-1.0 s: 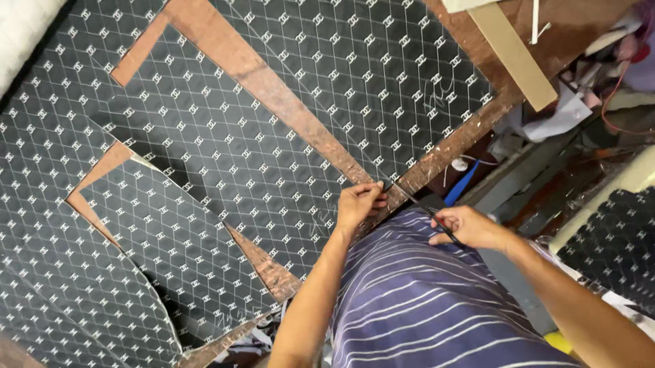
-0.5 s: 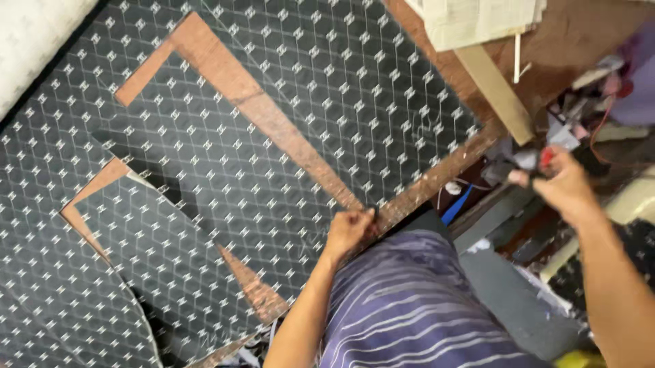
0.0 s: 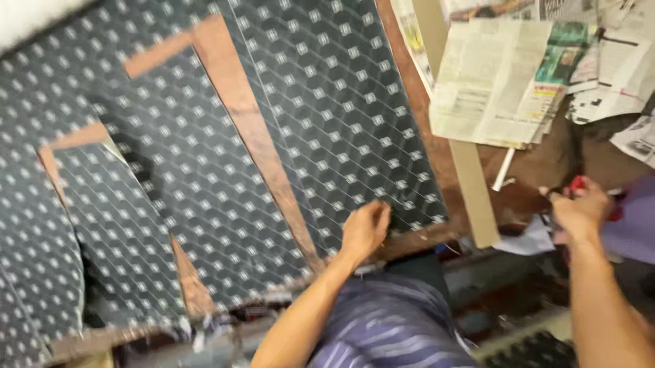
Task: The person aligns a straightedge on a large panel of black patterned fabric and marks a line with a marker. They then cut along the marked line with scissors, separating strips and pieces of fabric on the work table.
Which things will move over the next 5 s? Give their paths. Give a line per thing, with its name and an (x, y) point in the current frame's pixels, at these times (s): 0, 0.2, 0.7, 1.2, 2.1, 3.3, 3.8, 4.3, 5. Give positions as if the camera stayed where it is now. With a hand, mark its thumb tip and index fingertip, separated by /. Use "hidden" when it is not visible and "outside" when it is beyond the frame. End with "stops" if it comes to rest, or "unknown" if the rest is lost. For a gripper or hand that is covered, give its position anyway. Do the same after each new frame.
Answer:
red-handled scissors: (574, 182) (571, 169) (564, 176) stops
long tan straightedge: (466, 164) (466, 164) (466, 164) (463, 155) (385, 119) (383, 96) (379, 88) (381, 91) (385, 99)
white marker: (504, 169) (504, 169) (502, 169) (492, 198) (447, 261) (433, 258) (436, 253) stops
left hand: (390, 214)/(389, 213) (449, 215)/(445, 208) (441, 190)/(444, 179) (342, 155)/(336, 138) (353, 82)/(333, 58) (369, 110)/(351, 50) (376, 91)/(357, 30) (380, 92)/(357, 23) (374, 97)/(356, 25)
right hand: (540, 181)/(569, 173) (541, 192)/(565, 182) (495, 161)/(517, 138) (471, 207)/(502, 186) (422, 264)/(441, 242) (419, 262)/(441, 240) (423, 255)/(444, 237) stops

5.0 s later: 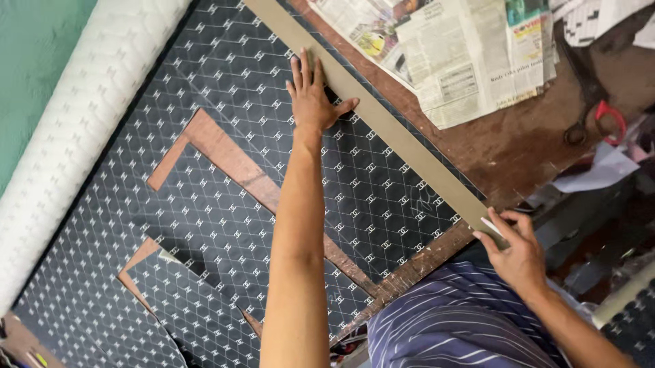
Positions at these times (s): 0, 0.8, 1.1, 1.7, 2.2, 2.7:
long tan straightedge: (368, 108) (366, 105) (382, 121) (369, 99) (388, 113) (379, 108)
white marker: (494, 228) (501, 214) (404, 123) (302, 22) (326, 35) (550, 236)
left hand: (361, 105)/(314, 52) (368, 127)/(318, 63) (372, 129)/(325, 64) (376, 127)/(342, 75) (377, 117)/(346, 73) (379, 125)/(332, 63)
right hand: (477, 236)/(490, 210) (497, 227)/(500, 198) (419, 133)/(414, 119) (307, 22)/(297, 19) (337, 35)/(338, 38) (555, 246)/(557, 233)

